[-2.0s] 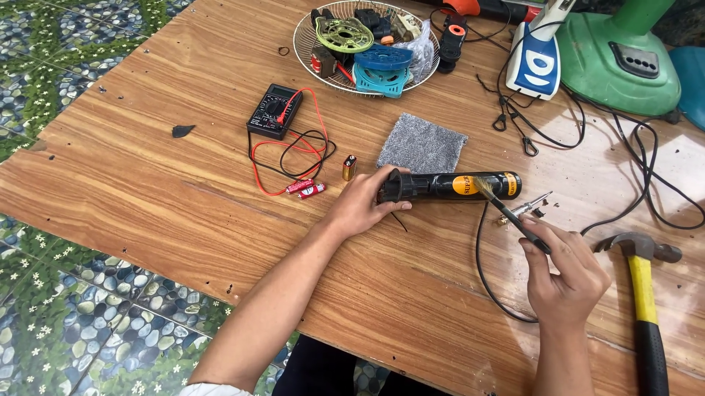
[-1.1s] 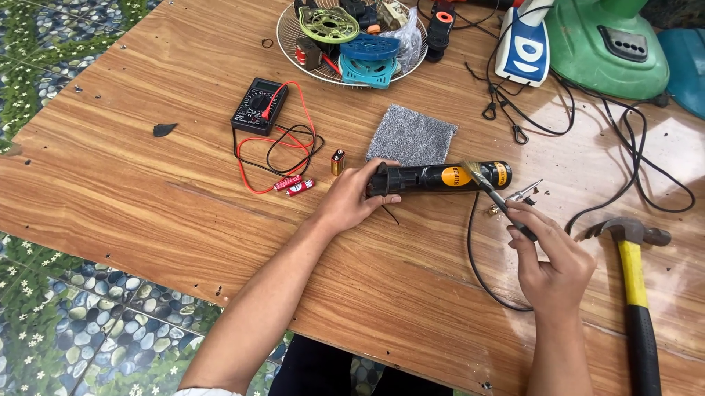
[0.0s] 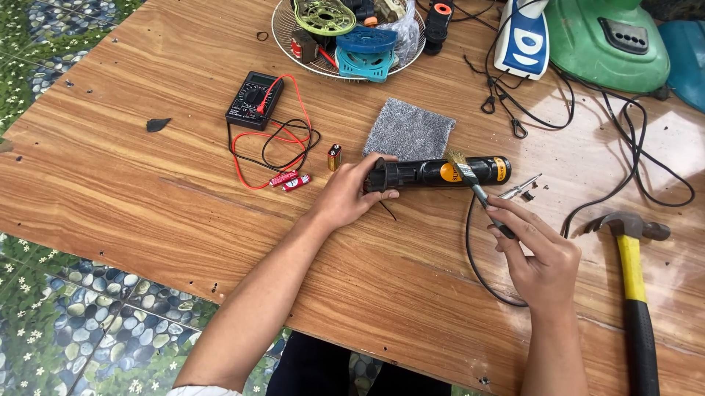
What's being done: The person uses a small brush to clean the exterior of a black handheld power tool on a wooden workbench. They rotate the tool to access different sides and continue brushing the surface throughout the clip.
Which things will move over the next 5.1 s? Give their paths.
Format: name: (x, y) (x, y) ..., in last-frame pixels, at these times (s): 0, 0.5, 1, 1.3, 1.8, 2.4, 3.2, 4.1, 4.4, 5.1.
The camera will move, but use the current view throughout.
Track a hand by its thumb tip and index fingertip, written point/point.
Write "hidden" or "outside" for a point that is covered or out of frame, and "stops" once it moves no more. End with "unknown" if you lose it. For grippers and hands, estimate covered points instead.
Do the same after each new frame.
black power tool with orange labels: (439, 174) (439, 174) (438, 173) (439, 174) (439, 175) (432, 170) (429, 165) stops
small black-handled paintbrush: (481, 196) (492, 194) (519, 204) (560, 195) (523, 195) (529, 189) (483, 195) (514, 189) (532, 187) (551, 195)
left hand: (398, 195)/(396, 162) (398, 195)/(397, 162) (399, 195)/(397, 162) (400, 197)/(397, 162) (399, 197)/(395, 161) (406, 197)/(388, 170) (404, 186)/(382, 153) (402, 186)/(379, 154) stops
right hand: (501, 227)/(491, 211) (510, 220)/(511, 208) (550, 223)/(550, 212) (585, 214)/(586, 203) (557, 209)/(552, 204) (575, 205)/(567, 218) (533, 203)/(533, 208) (565, 204)/(575, 212) (569, 203)/(574, 215) (564, 208)/(576, 227)

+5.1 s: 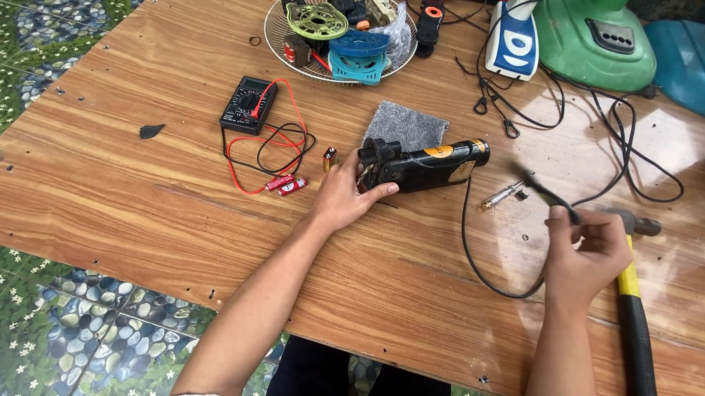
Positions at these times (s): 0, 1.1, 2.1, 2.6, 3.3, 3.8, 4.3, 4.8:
small black-handled paintbrush: (545, 194) (506, 209) (499, 201) (485, 203) (504, 180) (467, 182) (461, 182) (454, 182)
left hand: (396, 187)/(371, 157) (397, 186)/(372, 156) (398, 188)/(374, 154) (398, 188)/(375, 154) (398, 189)/(369, 150) (391, 190)/(368, 160) (398, 198)/(370, 155) (397, 201)/(379, 162)
right hand: (558, 206)/(570, 225) (555, 203)/(568, 222) (534, 208)/(551, 224) (529, 214)/(544, 224) (542, 214)/(556, 222) (485, 217)/(498, 211) (471, 222)/(475, 214) (468, 218)/(474, 228)

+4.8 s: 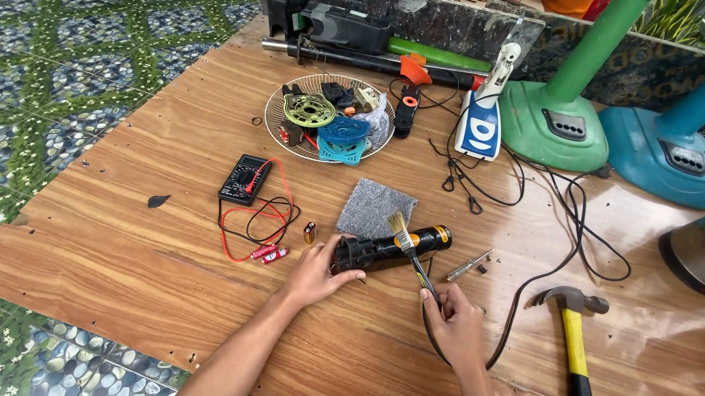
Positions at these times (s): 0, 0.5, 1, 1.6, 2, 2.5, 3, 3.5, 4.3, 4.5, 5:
small black-handled paintbrush: (414, 260) (411, 260) (417, 264) (436, 258) (440, 227) (430, 228) (428, 231) (417, 230) (417, 236) (435, 232) (426, 240)
left hand: (363, 276)/(351, 238) (363, 277)/(348, 237) (362, 273)/(346, 235) (360, 264)/(345, 223) (359, 256)/(342, 219) (360, 257)/(341, 219) (360, 258)/(342, 218) stops
right hand: (424, 293)/(431, 303) (422, 293)/(429, 305) (441, 295)/(442, 306) (470, 243)/(468, 248) (470, 212)/(473, 217) (457, 210)/(460, 212) (445, 221)/(449, 221) (426, 225)/(429, 226) (436, 220)/(440, 220) (459, 220)/(459, 217) (452, 226)/(451, 222)

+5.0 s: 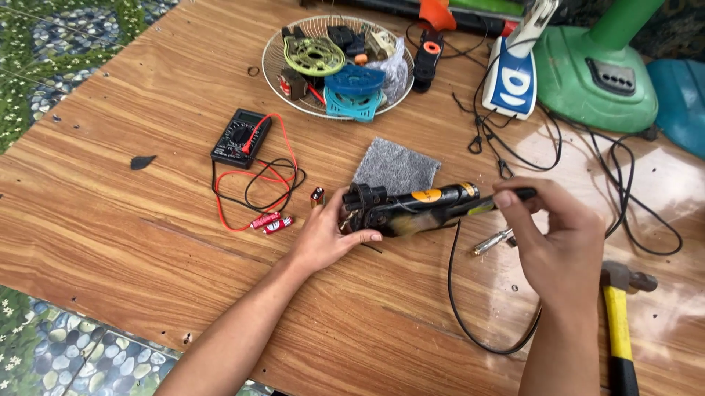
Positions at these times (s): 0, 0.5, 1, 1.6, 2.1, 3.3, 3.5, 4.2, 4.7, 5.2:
small black-handled paintbrush: (465, 209) (492, 191) (467, 209) (479, 199) (480, 205) (476, 197) (470, 198) (480, 193) (463, 202) (490, 194)
left hand: (379, 236)/(356, 188) (378, 237)/(351, 187) (378, 241)/(353, 190) (378, 241)/(357, 190) (378, 241)/(366, 190) (376, 242)/(359, 201) (374, 242)/(357, 203) (376, 242)/(361, 201) (378, 242)/(364, 198) (378, 242)/(367, 197)
right hand: (500, 191)/(499, 186) (513, 188)/(515, 180) (502, 198)/(501, 191) (502, 199)/(508, 188) (492, 193)/(499, 181) (492, 193)/(488, 187) (485, 198)/(477, 194) (506, 189)/(487, 183) (472, 214)/(464, 200) (496, 196)/(494, 187)

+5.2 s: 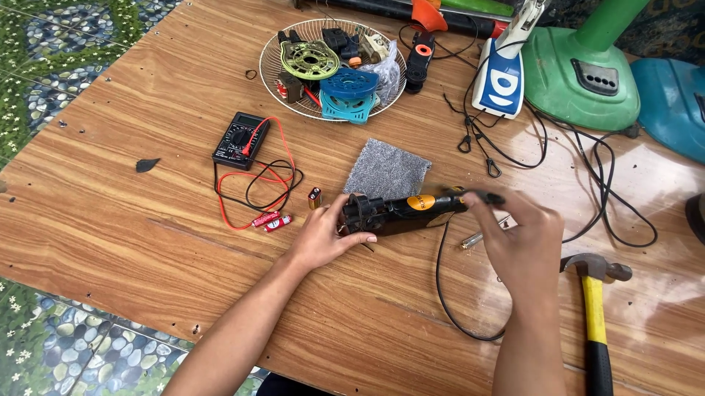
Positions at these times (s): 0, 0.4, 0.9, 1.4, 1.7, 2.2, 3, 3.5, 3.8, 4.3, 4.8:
small black-handled paintbrush: (469, 197) (468, 198) (466, 190) (456, 200) (476, 195) (468, 214) (450, 216) (457, 217) (440, 220) (425, 238) (434, 225)
right hand: (474, 198)/(472, 190) (497, 182)/(494, 177) (478, 187)/(475, 179) (475, 189)/(472, 185) (479, 191)/(474, 187) (489, 201)/(487, 199) (468, 211)/(465, 203) (481, 209)/(474, 199) (458, 215)/(451, 205) (441, 230)/(434, 217) (441, 231)/(438, 219)

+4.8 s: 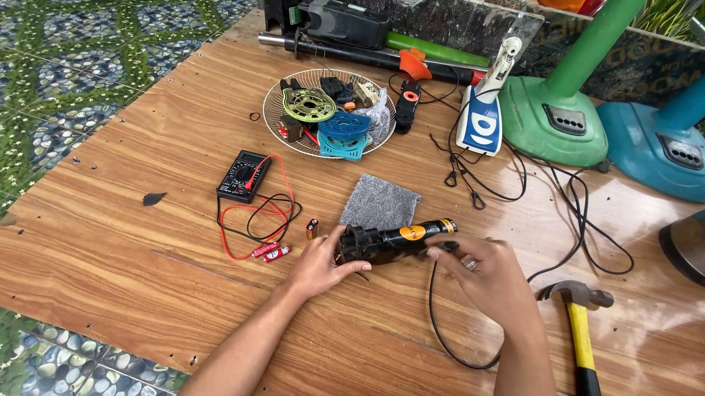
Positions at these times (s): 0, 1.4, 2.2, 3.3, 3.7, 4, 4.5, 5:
small black-handled paintbrush: (423, 251) (441, 241) (425, 256) (451, 225) (444, 240) (449, 231) (468, 229) (471, 230)
right hand: (430, 257)/(427, 246) (441, 244)/(433, 234) (436, 255)/(427, 247) (447, 229)/(443, 221) (461, 227)/(456, 222) (472, 218)/(469, 218) (488, 215)/(489, 215) (496, 215)/(495, 215)

